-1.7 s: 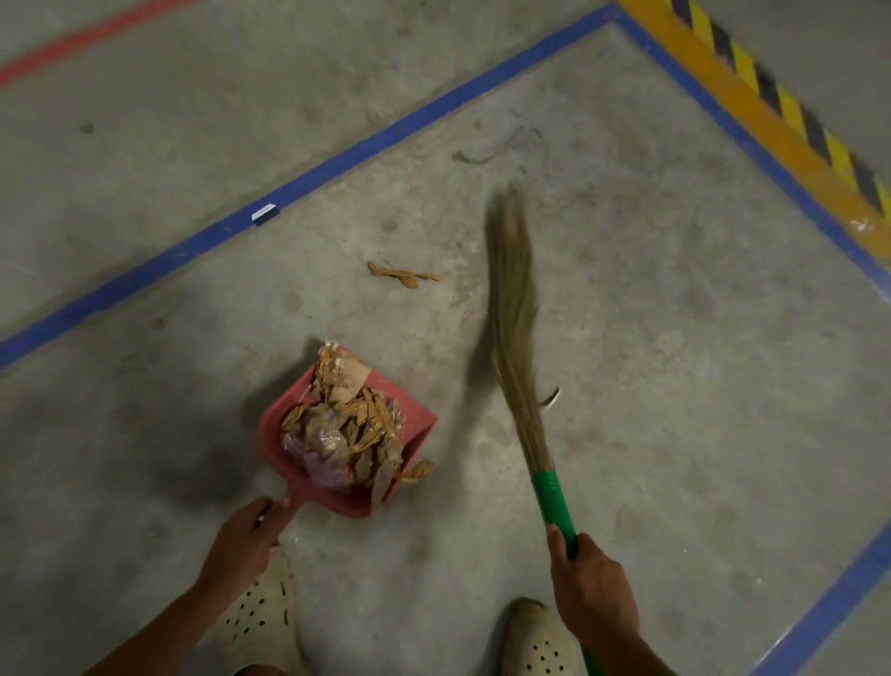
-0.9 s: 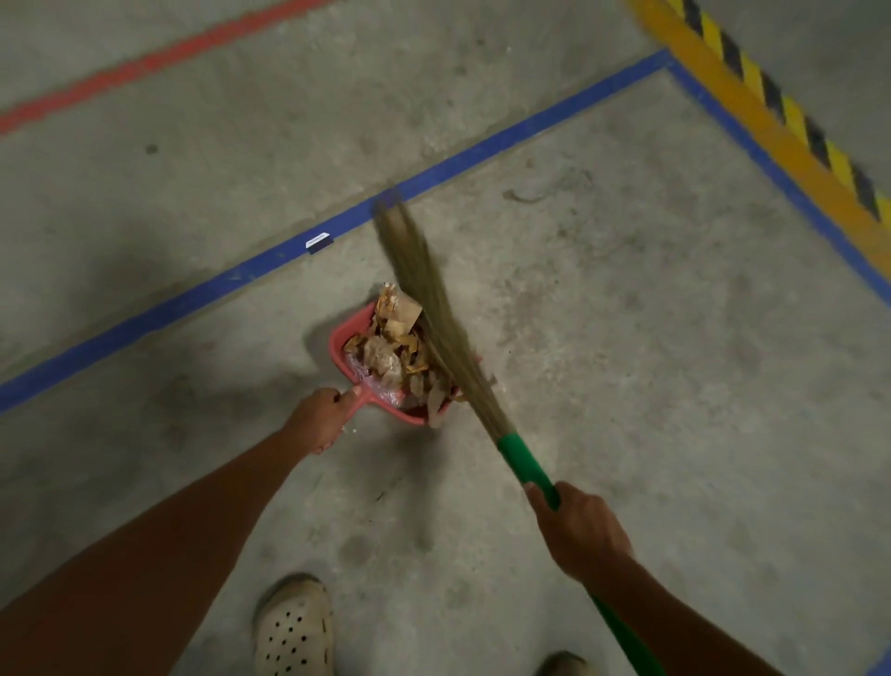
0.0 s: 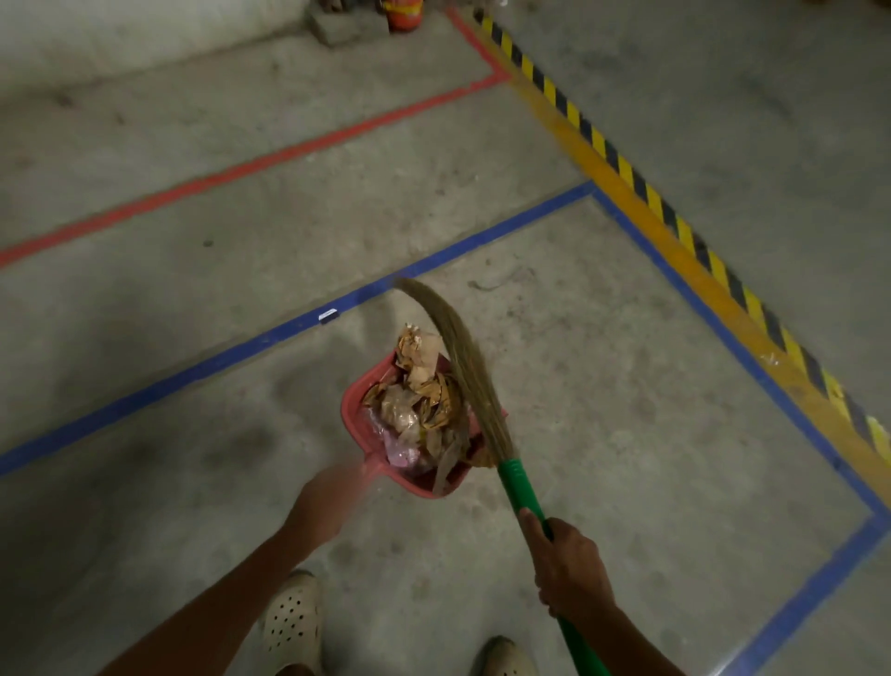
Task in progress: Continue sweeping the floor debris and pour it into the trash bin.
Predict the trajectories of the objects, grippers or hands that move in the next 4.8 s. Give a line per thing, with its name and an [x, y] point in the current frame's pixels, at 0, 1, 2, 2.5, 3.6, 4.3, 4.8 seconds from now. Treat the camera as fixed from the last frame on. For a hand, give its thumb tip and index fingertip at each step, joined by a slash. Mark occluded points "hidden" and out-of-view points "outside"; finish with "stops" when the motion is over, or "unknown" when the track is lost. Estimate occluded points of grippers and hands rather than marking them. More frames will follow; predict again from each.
grass broom with green handle: [508, 467] [505, 504] [498, 486] [537, 501] hidden hidden hidden
pink plastic dustpan: [415, 426] [403, 463] [414, 435] [361, 413] hidden hidden hidden
pile of paper and plastic scraps: [418, 411] [410, 455] [412, 425] [352, 391] hidden hidden hidden
left hand: [362, 470]/[354, 497] [365, 480]/[347, 504] [382, 484]/[378, 513] [302, 517]/[294, 578] unknown
right hand: [523, 510]/[531, 544] [506, 527]/[510, 555] [508, 520]/[520, 544] [563, 579]/[587, 622] unknown

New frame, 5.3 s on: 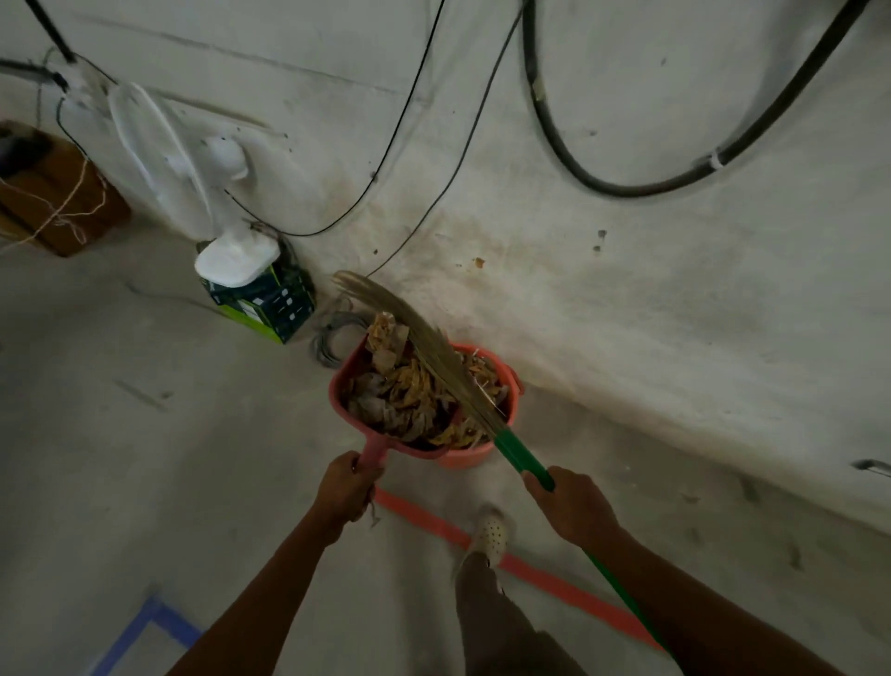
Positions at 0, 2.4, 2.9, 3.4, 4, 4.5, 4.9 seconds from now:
grass broom with green handle: [510, 446] [520, 369] [511, 369] [536, 377] [565, 346] [624, 335] [609, 333]
pink plastic dustpan: [400, 400] hidden [413, 338] [413, 318] [432, 297] [470, 313] [489, 308]
pile of paper and plastic scraps: [401, 393] hidden [468, 403] [466, 407] [452, 410] stops
right hand: [526, 473]/[544, 500] [524, 374]/[540, 392] [512, 376]/[529, 397] [540, 382]/[564, 397] [569, 351]/[599, 363] [634, 341]/[659, 351] [616, 337]/[636, 348]

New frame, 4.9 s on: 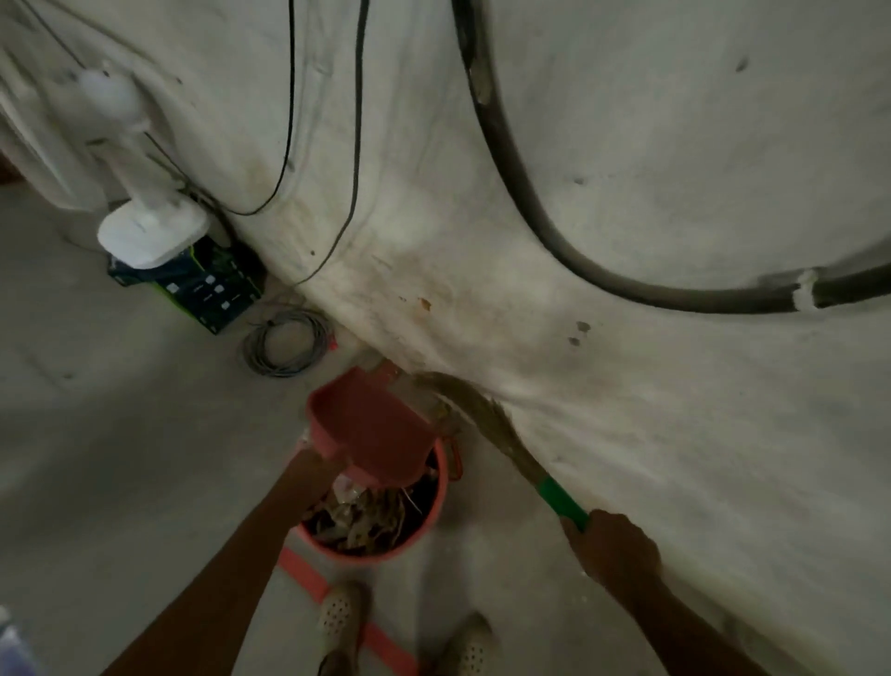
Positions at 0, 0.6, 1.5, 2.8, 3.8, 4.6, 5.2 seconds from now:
grass broom with green handle: [554, 495] [499, 488] outside [163, 456] [165, 577] [111, 664] [183, 560]
pink plastic dustpan: [370, 428] [388, 417] [402, 528] [161, 328] [179, 456] [170, 512] [184, 456]
left hand: [354, 443]/[335, 479] [342, 447]/[333, 459] [335, 539]/[319, 548] [104, 351]/[93, 353] [137, 454]/[122, 446] [121, 499]/[104, 490] [142, 441]/[124, 434]
right hand: [561, 509]/[587, 535] [506, 498]/[515, 512] outside [131, 475]/[112, 486] [149, 593]/[121, 611] outside [176, 564]/[152, 574]

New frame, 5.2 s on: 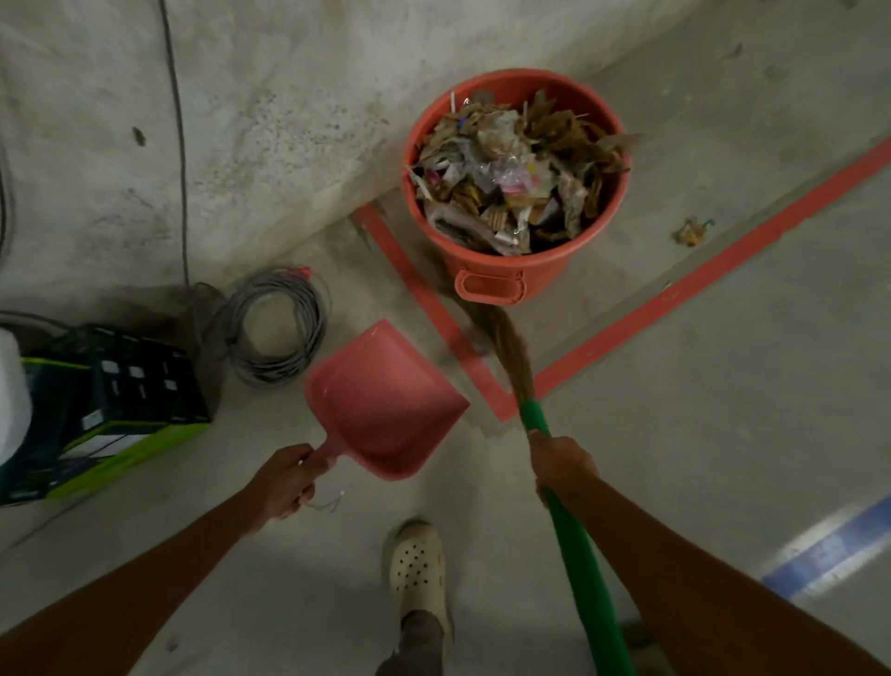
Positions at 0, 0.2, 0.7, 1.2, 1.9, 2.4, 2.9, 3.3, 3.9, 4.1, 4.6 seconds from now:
grass broom with green handle: [535, 421] [620, 449] [890, 462] [816, 362] outside outside outside outside outside outside outside
pink plastic dustpan: [384, 401] [436, 395] [630, 361] [699, 283] [812, 323] [758, 336] outside outside outside outside outside
crumpled brown scrap: [691, 233] [691, 233] [721, 227] [762, 220] outside outside outside outside stops
crumpled shiny orange wrapper: [761, 352] [761, 352] [761, 352] [761, 352] [761, 352] [804, 343] outside outside outside hidden hidden
left hand: [335, 454]/[311, 475] [388, 447]/[364, 468] [571, 418]/[549, 430] [651, 339]/[637, 346] [740, 353]/[735, 363] [697, 361]/[694, 365] [863, 303]/[844, 302] [861, 286]/[855, 290] outside outside outside
right hand: [537, 431]/[539, 465] [628, 469]/[633, 513] outside [815, 376]/[815, 414] outside outside outside outside outside outside outside

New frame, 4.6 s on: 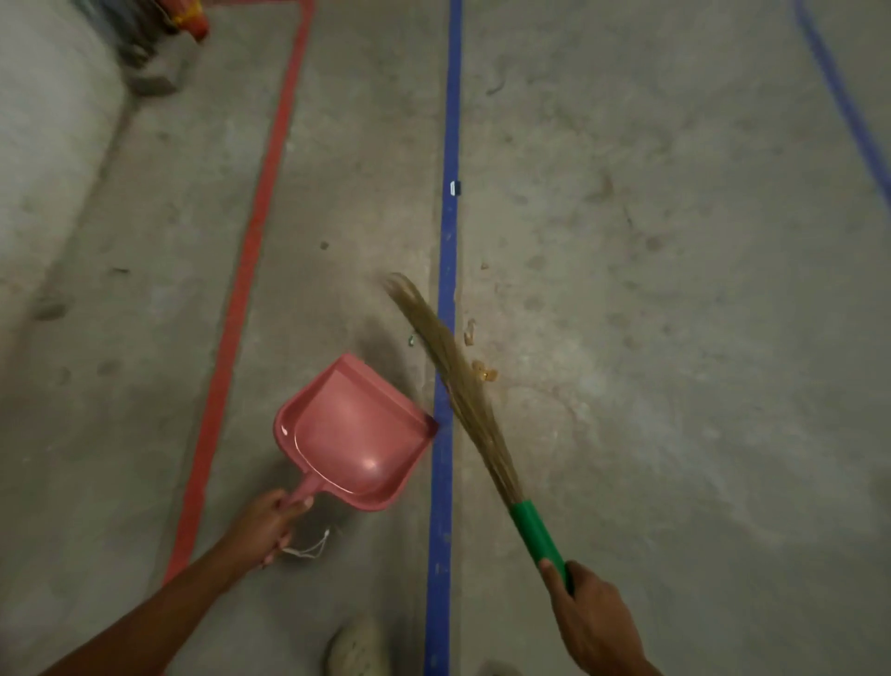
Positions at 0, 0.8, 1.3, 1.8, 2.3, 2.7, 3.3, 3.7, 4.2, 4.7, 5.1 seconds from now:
grass broom with green handle: [521, 509] [540, 426] [613, 482] [647, 368] [647, 309] [604, 321] [606, 301] [572, 317] [586, 291] [561, 283] [619, 208]
pink plastic dustpan: [355, 433] [383, 375] [410, 371] [485, 340] [479, 301] [494, 274] [491, 277] [484, 277] [482, 280] [479, 258] [461, 169]
crumpled brown scrap: [483, 372] [505, 362] [522, 354] [549, 273] [550, 250] [547, 246] [501, 290] [497, 288] [493, 289] [494, 266] [491, 169]
crumpled shiny orange wrapper: hidden hidden [519, 334] [543, 264] [539, 248] [536, 241] [471, 288] [466, 287] [462, 289] [461, 271] [436, 200]
left hand: [306, 502]/[294, 521] [335, 422]/[325, 432] [365, 420]/[355, 428] [451, 387]/[444, 398] [448, 333]/[439, 343] [460, 300]/[454, 308] [458, 309]/[449, 316] [458, 306]/[449, 316] [455, 312]/[447, 320] [459, 303]/[453, 313] [457, 262]/[453, 287]
right hand: [542, 556]/[563, 602] [546, 456]/[549, 486] [636, 512]/[656, 545] [662, 380]/[682, 402] [661, 326]/[674, 354] [614, 336]/[626, 360] [615, 318]/[626, 342] [585, 330]/[600, 352] [598, 307]/[611, 329] [571, 297]/[585, 325] [647, 236]/[667, 281]

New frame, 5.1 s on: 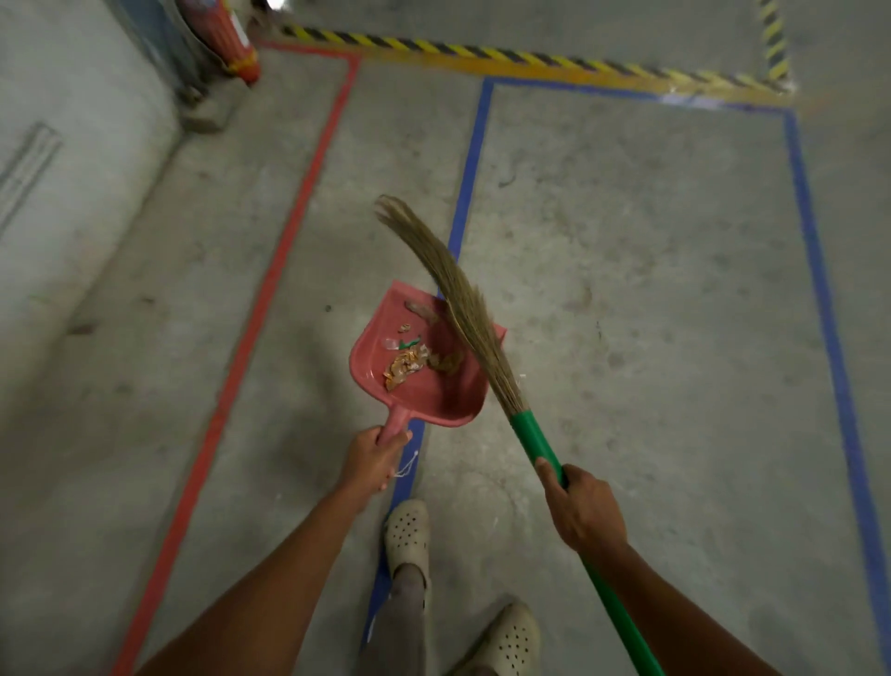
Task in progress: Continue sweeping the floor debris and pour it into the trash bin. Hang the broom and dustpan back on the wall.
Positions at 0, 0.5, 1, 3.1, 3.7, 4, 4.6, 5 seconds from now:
grass broom with green handle: [526, 426] [331, 628] outside outside outside outside outside outside
pink plastic dustpan: [423, 357] [124, 533] hidden outside hidden hidden outside outside
crumpled brown scrap: [445, 362] [184, 523] outside hidden hidden hidden hidden hidden
crumpled shiny orange wrapper: [405, 365] [131, 533] outside hidden hidden hidden hidden hidden
left hand: [406, 434]/[400, 452] outside unknown
right hand: [537, 459]/[547, 493] outside outside outside outside outside outside outside

